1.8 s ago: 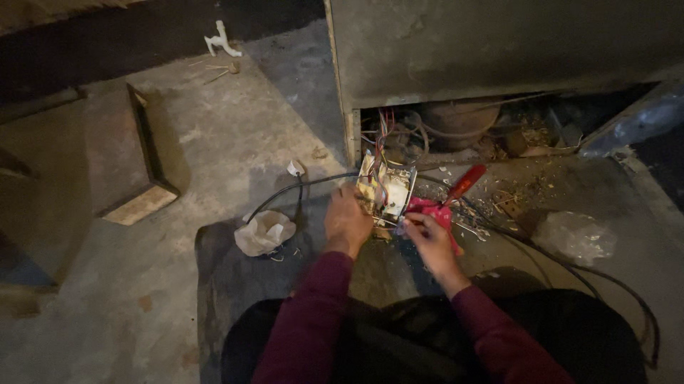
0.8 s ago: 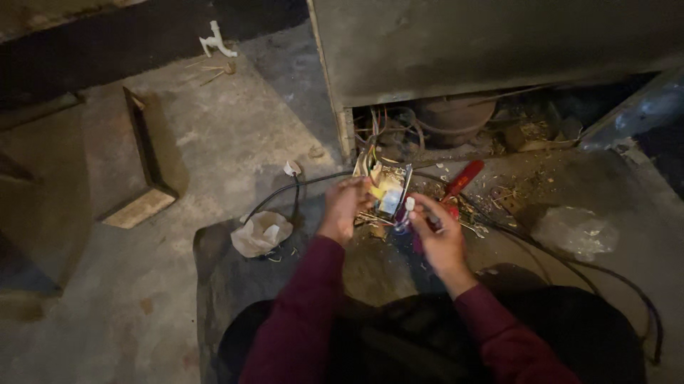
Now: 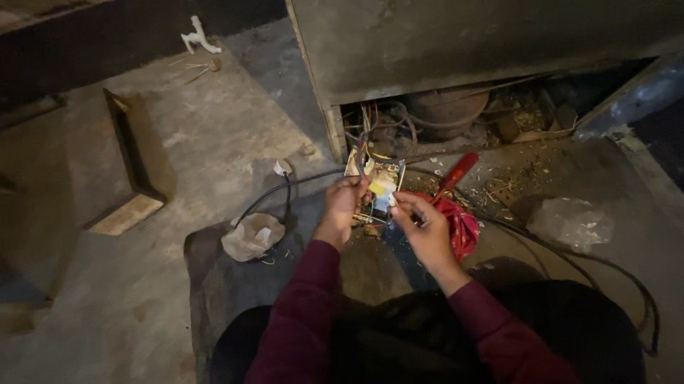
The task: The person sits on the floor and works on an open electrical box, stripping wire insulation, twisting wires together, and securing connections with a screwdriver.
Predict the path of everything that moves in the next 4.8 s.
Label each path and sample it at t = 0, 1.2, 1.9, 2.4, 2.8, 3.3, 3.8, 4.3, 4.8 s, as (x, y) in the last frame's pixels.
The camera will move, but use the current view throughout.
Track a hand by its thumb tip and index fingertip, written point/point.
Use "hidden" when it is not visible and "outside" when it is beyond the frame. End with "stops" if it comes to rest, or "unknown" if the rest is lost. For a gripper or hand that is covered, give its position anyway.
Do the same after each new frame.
white connector with short wires: (392, 201) (389, 209) (391, 209) (392, 205) (393, 203) (388, 203) (384, 206) (380, 203) (377, 203)
left hand: (364, 182)/(368, 182) (365, 191)/(373, 181) (369, 183)/(376, 180) (370, 186)/(376, 180) (374, 187)/(380, 181) (363, 177)/(373, 178) (377, 187)/(373, 178) (374, 187)/(374, 176) (372, 183)/(369, 171)
right hand: (394, 212)/(395, 196) (393, 211)/(386, 206) (394, 210)/(388, 207) (397, 208)/(392, 205) (397, 207)/(392, 203) (396, 206)/(390, 206) (389, 212)/(385, 211) (386, 213)/(387, 206) (384, 217)/(381, 202)

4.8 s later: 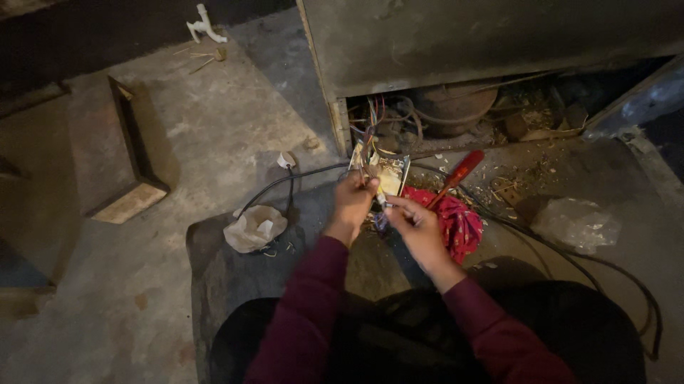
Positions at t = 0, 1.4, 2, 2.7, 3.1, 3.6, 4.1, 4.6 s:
white connector with short wires: (383, 199) (379, 204) (379, 203) (378, 200) (374, 201) (372, 200) (367, 198) (374, 199)
left hand: (377, 179)/(375, 167) (378, 216)/(375, 213) (378, 215)/(378, 211) (377, 212)/(379, 213) (374, 208)/(375, 211) (371, 209)/(371, 211) (370, 208)/(367, 209) (370, 209)/(359, 205)
right hand: (389, 213)/(387, 198) (387, 215)/(381, 219) (393, 212)/(386, 219) (394, 208)/(385, 209) (383, 226)/(382, 213) (409, 216)/(404, 202) (412, 209)/(407, 200) (418, 201)/(416, 190)

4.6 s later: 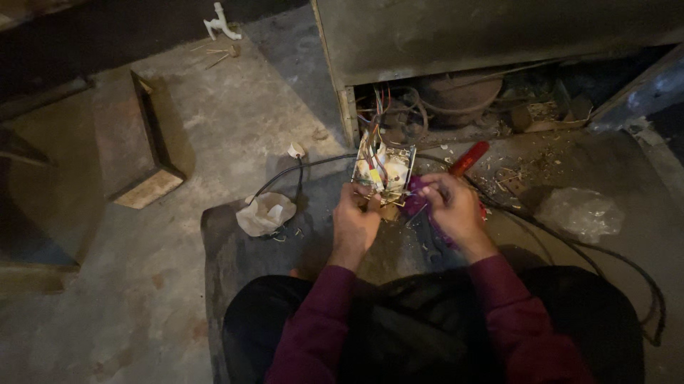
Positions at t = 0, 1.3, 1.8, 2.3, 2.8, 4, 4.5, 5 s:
wire bundle with yellow connector: (374, 175) (368, 174) (375, 177) (375, 177) (386, 180) (392, 182) (390, 185) (396, 181)
white connector with short wires: (379, 188) (374, 189) (380, 191) (381, 192) (389, 194) (398, 197) (395, 200) (405, 196)
pink patterned cloth: (439, 208) (444, 192) (441, 182) (429, 179) (424, 186) stops
left hand: (376, 197)/(365, 193) (377, 195)/(370, 187) (384, 203)/(375, 190) (385, 202)/(376, 189) (393, 206)/(389, 194) (389, 197)/(385, 183) (382, 191)/(381, 183) (370, 191)/(372, 182)
right hand: (424, 190)/(422, 179) (463, 184)/(462, 175) (431, 204)/(467, 178) (421, 201)/(434, 182) (399, 197)/(392, 191) (404, 188)/(392, 192) (401, 193)/(389, 196) (408, 188)/(400, 197)

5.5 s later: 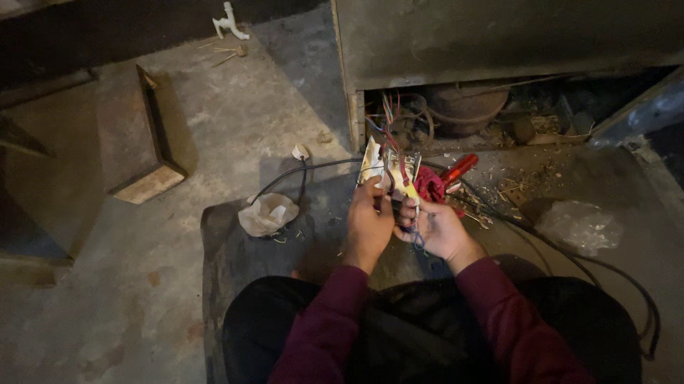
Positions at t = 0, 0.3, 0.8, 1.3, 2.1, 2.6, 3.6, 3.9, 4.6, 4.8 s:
wire bundle with yellow connector: (408, 188) (399, 189) (391, 189) (389, 191) (383, 183) (376, 179) (395, 187) (398, 188) stops
white connector with short wires: (417, 203) (406, 203) (395, 207) (392, 209) (398, 218) (410, 206) (409, 188) (411, 194) (406, 205) (408, 205)
left hand: (385, 198)/(379, 178) (389, 197)/(382, 180) (392, 192)/(395, 197) (390, 194)/(399, 199) (381, 187)/(396, 193) (384, 186)/(375, 184) (396, 201)/(396, 188) stops
right hand: (419, 198)/(415, 205) (412, 195)/(398, 204) (399, 204)/(395, 207) (394, 209)/(395, 212) (402, 221)/(399, 214) (416, 209)/(409, 204) (401, 191)/(401, 181) (403, 196)/(403, 188) (401, 201)/(396, 196) (405, 199)/(396, 193)

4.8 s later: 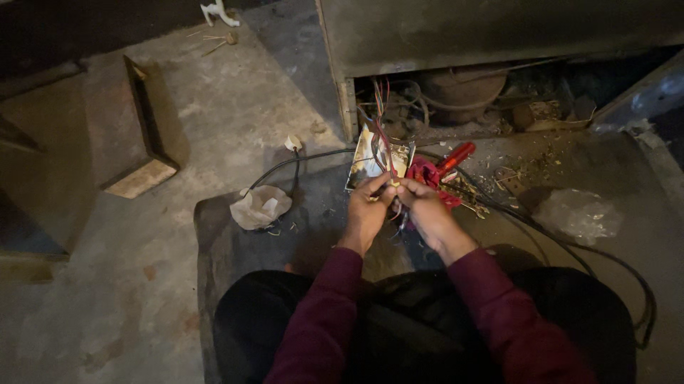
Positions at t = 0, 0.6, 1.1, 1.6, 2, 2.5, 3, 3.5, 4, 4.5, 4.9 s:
white connector with short wires: (401, 195) hidden hidden hidden hidden hidden hidden (417, 200) (399, 183) (385, 192) (384, 193)
left hand: (394, 191)/(392, 174) (397, 192)/(392, 175) (383, 180)/(388, 179) (387, 187)/(388, 172) (388, 186)/(387, 178) (388, 187)/(387, 179) (391, 188)/(388, 179) (392, 181)/(386, 171) (372, 172)/(373, 165) (375, 168)/(374, 164) (375, 172)/(380, 167)
right hand: (398, 189)/(389, 183) (398, 191)/(396, 183) (397, 194)/(395, 187) (397, 194)/(397, 181) (396, 200)/(397, 179) (396, 199)/(397, 179) (400, 199)/(399, 180) (396, 196)/(394, 181) (395, 201)/(394, 180) (391, 201)/(382, 199) (390, 203)/(381, 201)

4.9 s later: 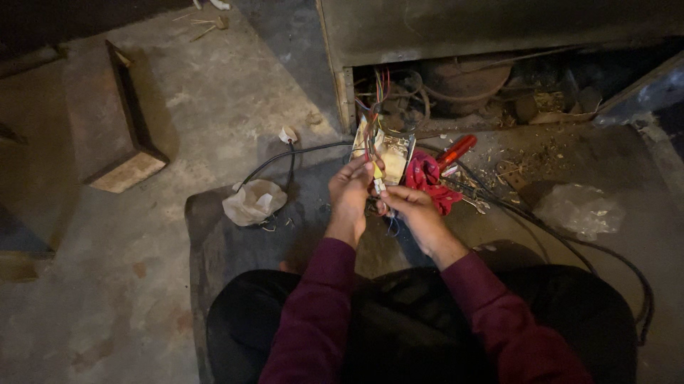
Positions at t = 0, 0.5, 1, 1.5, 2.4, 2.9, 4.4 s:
right hand: (386, 196)/(377, 194) (387, 193)/(378, 194) (386, 194)/(379, 194) (386, 195)/(380, 197) (389, 193)/(384, 190) (391, 191)/(384, 190) (398, 189)/(395, 192)

